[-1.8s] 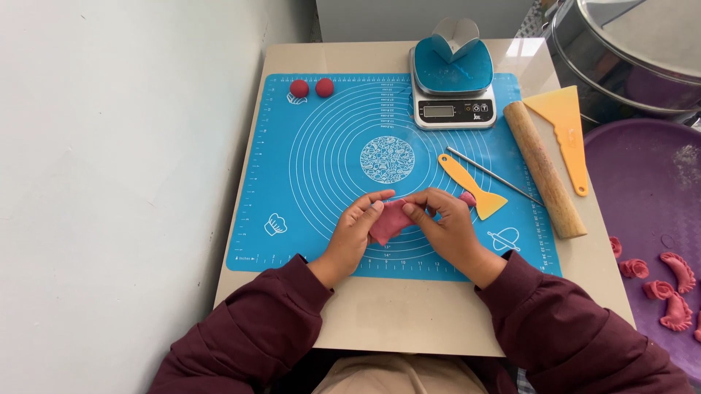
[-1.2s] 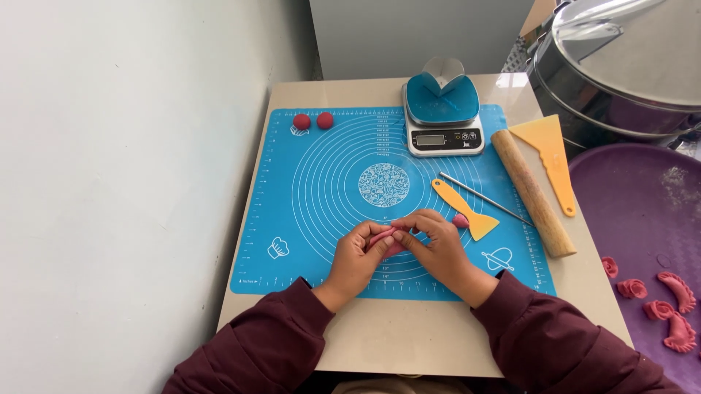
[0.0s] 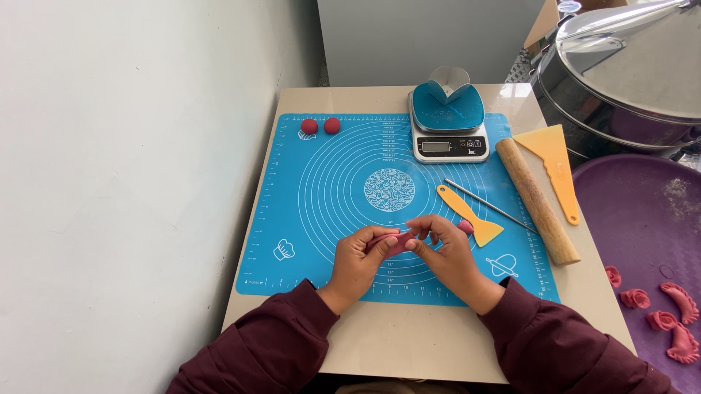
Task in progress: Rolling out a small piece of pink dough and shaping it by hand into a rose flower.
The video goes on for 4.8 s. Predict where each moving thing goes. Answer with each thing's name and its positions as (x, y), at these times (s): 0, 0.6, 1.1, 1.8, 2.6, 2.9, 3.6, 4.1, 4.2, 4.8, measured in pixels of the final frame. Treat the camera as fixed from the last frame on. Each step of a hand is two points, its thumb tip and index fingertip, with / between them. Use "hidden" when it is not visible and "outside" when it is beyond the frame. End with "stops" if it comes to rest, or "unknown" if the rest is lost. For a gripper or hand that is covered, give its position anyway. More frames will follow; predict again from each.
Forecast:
flattened pink dough piece: (398, 242) (397, 244) (398, 235) (405, 254) (402, 256) (399, 250) (400, 257) (399, 245) (400, 242) (402, 253)
left hand: (397, 238)/(402, 234) (391, 233)/(401, 231) (389, 236)/(391, 215) (406, 257)/(401, 217) (404, 247)/(401, 248) (408, 251)/(406, 242) (394, 241)/(399, 244) (392, 247)/(388, 219) (394, 246)/(387, 214) (393, 239)/(401, 232)
right hand: (405, 238)/(405, 225) (408, 234)/(405, 230) (410, 234)/(404, 224) (398, 247)/(391, 237) (405, 241)/(403, 244) (410, 237)/(406, 240) (401, 242)/(397, 239) (396, 254)/(395, 228) (399, 250)/(396, 229) (403, 242)/(399, 240)

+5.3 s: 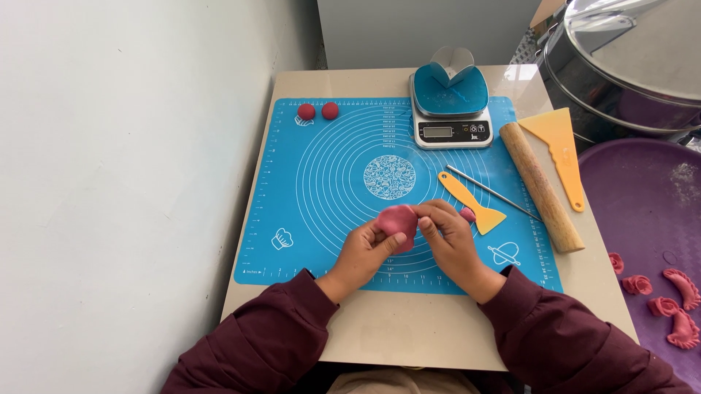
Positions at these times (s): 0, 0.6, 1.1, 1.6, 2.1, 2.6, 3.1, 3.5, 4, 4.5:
flattened pink dough piece: (398, 224) (399, 228) (407, 239) (412, 248) (407, 244) (407, 235) (398, 231) (401, 242) stops
left hand: (405, 234)/(406, 224) (405, 235)/(401, 220) (417, 250)/(415, 231) (422, 263)/(423, 235) (420, 256)/(420, 234) (409, 234)/(407, 227) (395, 221)/(398, 221) (398, 224)/(401, 226) (402, 229)/(401, 223) (404, 227)/(404, 233)
right hand: (420, 214)/(407, 207) (412, 213)/(408, 214) (410, 220)/(400, 221) (414, 227)/(406, 231) (408, 227)/(403, 229) (416, 215)/(401, 209) (400, 234)/(398, 213) (394, 249)/(398, 221) (395, 248)/(396, 211) (397, 240)/(398, 212)

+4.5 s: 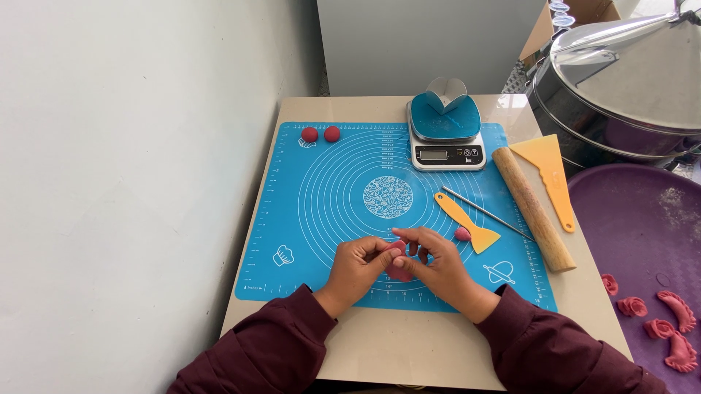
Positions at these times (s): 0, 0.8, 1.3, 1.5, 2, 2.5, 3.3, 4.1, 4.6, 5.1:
flattened pink dough piece: (399, 265) (405, 246) (401, 250) stops
left hand: (399, 246)/(399, 252) (397, 245)/(394, 241) (394, 242)/(395, 244) (393, 243)/(392, 239) (388, 241)/(392, 245) (386, 242)/(392, 242) (388, 249)/(394, 247) (395, 247)/(400, 251) (396, 248)/(399, 244) (395, 250)/(398, 242)
right hand: (393, 259)/(394, 233) (410, 238)/(406, 231) (405, 247)/(403, 245) (406, 246)/(404, 243) (405, 245)/(404, 245) (406, 245)/(404, 245) (406, 245)/(403, 244) (403, 248)/(402, 248) (404, 250)/(402, 243) (400, 257)/(403, 231)

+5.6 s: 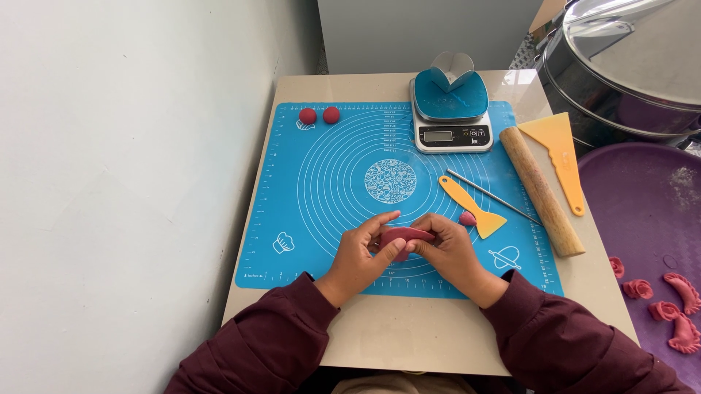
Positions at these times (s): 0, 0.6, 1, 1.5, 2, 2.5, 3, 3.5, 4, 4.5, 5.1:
left hand: (401, 237)/(403, 223) (401, 237)/(405, 232) (392, 229)/(402, 230) (393, 230)/(402, 223) (394, 229)/(404, 228) (390, 229)/(402, 225) (387, 228)/(404, 218) (392, 230)/(402, 227) stops

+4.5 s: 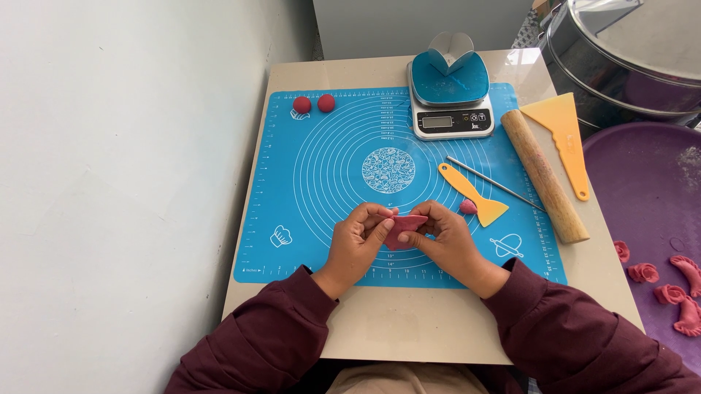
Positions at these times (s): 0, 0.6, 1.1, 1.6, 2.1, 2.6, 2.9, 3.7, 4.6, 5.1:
flattened pink dough piece: (402, 229) (403, 229) (402, 222) (396, 214) (396, 218) (397, 222) (403, 232) (393, 227) (392, 230) (404, 240)
left hand: (389, 220)/(394, 213) (393, 222)/(402, 217) (406, 238)/(408, 219) (390, 222)/(392, 212) (397, 223)/(396, 209) (408, 234)/(402, 212) (417, 247)/(414, 226) (408, 235)/(404, 218) (407, 240)/(400, 225) (414, 244)/(411, 231)
right hand: (400, 235)/(407, 220) (399, 239)/(404, 218) (407, 228)/(405, 216) (406, 224)/(400, 216) (407, 219)/(405, 222) (408, 222)/(410, 219) stops

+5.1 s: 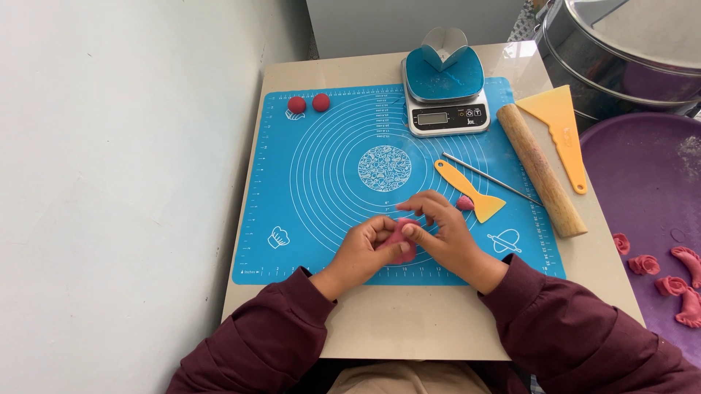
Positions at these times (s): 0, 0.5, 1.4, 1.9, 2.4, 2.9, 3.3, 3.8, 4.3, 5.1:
flattened pink dough piece: (401, 239) (403, 243) (392, 223) (398, 228) (400, 236) stops
left hand: (411, 243)/(408, 229) (410, 246)/(409, 232) (400, 232)/(397, 215) (401, 231)/(403, 222) (408, 243)/(408, 225) stops
right hand: (401, 223)/(397, 209) (406, 219)/(400, 221) (406, 216)/(401, 214) (415, 208)/(402, 195) (411, 212)/(407, 222) (405, 215)/(402, 212) (408, 215)/(400, 198) (413, 212)/(400, 208) (411, 212)/(402, 209) (407, 212)/(399, 216)

